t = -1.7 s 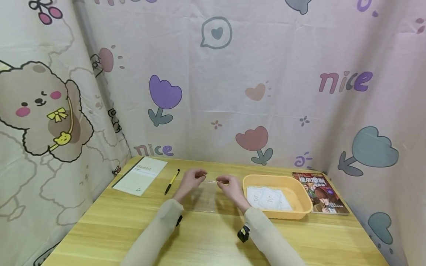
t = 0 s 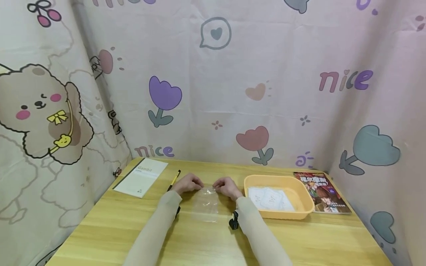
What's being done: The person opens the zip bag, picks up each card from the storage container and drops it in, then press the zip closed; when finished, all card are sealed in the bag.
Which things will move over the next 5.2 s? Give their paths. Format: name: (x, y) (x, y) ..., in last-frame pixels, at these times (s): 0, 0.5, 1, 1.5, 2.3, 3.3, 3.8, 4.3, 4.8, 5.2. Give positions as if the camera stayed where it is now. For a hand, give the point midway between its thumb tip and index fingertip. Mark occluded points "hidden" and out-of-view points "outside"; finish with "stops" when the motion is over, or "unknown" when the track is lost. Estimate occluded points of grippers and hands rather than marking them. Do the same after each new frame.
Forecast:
clear plastic zip bag: (204, 204) (207, 204) (205, 202) (209, 197) (214, 193) (217, 194) (222, 193) (224, 191) stops
left hand: (197, 189) (201, 185) (207, 179) (212, 180) (219, 179) (220, 179) (220, 177) (222, 177) (221, 175) (219, 174)
right hand: (210, 190) (214, 189) (217, 185) (218, 187) (220, 187) (221, 185) (223, 182) (225, 182) (227, 180) (225, 186)

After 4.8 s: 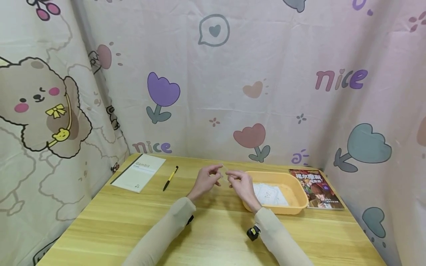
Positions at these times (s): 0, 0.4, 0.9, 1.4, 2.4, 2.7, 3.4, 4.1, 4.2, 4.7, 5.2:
clear plastic zip bag: (222, 186) (222, 187) (225, 186) (226, 186) (226, 184) (226, 184) (226, 183) (227, 178) (226, 178) (225, 179) (226, 182)
right hand: (223, 176) (222, 182) (226, 182) (230, 178) (230, 174) (230, 173) (231, 172) (232, 176) (232, 176) (239, 179) (245, 183)

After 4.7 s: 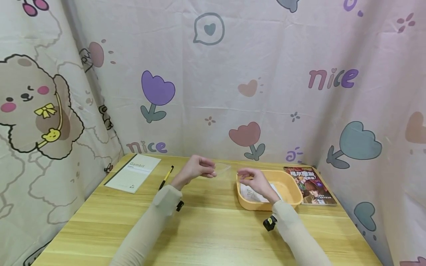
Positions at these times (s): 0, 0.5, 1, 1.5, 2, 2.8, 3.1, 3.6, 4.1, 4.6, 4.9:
white paper card: (274, 190) (274, 190) (274, 190) (274, 190) (269, 193) (267, 193) (265, 191) (262, 189) (260, 185) (257, 179) (254, 179)
right hand: (235, 178) (241, 181) (248, 184) (257, 187) (260, 192) (260, 192) (260, 190) (261, 182) (261, 177) (257, 171) (256, 170)

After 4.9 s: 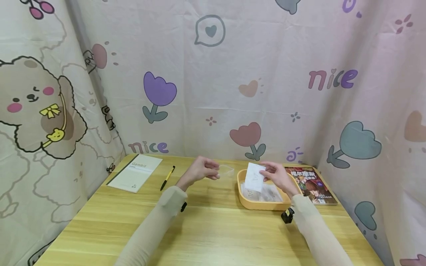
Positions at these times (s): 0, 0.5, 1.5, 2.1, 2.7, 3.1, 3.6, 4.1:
white paper card: (254, 177) (251, 170) (243, 159) (231, 157) (228, 163) (227, 168) (226, 171) (225, 176)
right hand: (257, 169) (255, 162) (248, 153) (237, 152) (232, 157) (228, 162) (229, 166) (231, 166)

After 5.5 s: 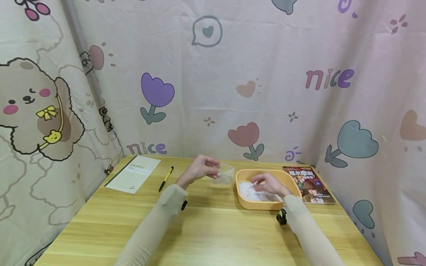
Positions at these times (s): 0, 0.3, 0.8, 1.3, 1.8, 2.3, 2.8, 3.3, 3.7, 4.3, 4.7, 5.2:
white paper card: (253, 191) (253, 191) (253, 191) (250, 188) (250, 185) (249, 178) (246, 173) (245, 164) (240, 155) (227, 155) (225, 164) (223, 167)
right hand: (250, 188) (251, 191) (250, 194) (249, 185) (251, 179) (252, 171) (249, 166) (251, 157) (247, 150) (234, 150) (229, 158) (227, 161)

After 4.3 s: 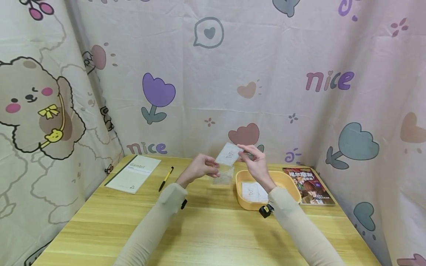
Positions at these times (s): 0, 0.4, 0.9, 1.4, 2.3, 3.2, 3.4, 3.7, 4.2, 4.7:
white paper card: (228, 155) (225, 163) (224, 167) (224, 168) (224, 171) (224, 177) stops
right hand: (235, 151) (230, 158) (227, 162) (228, 161) (228, 165) (237, 170) (241, 173) (246, 178) (249, 188) (250, 193)

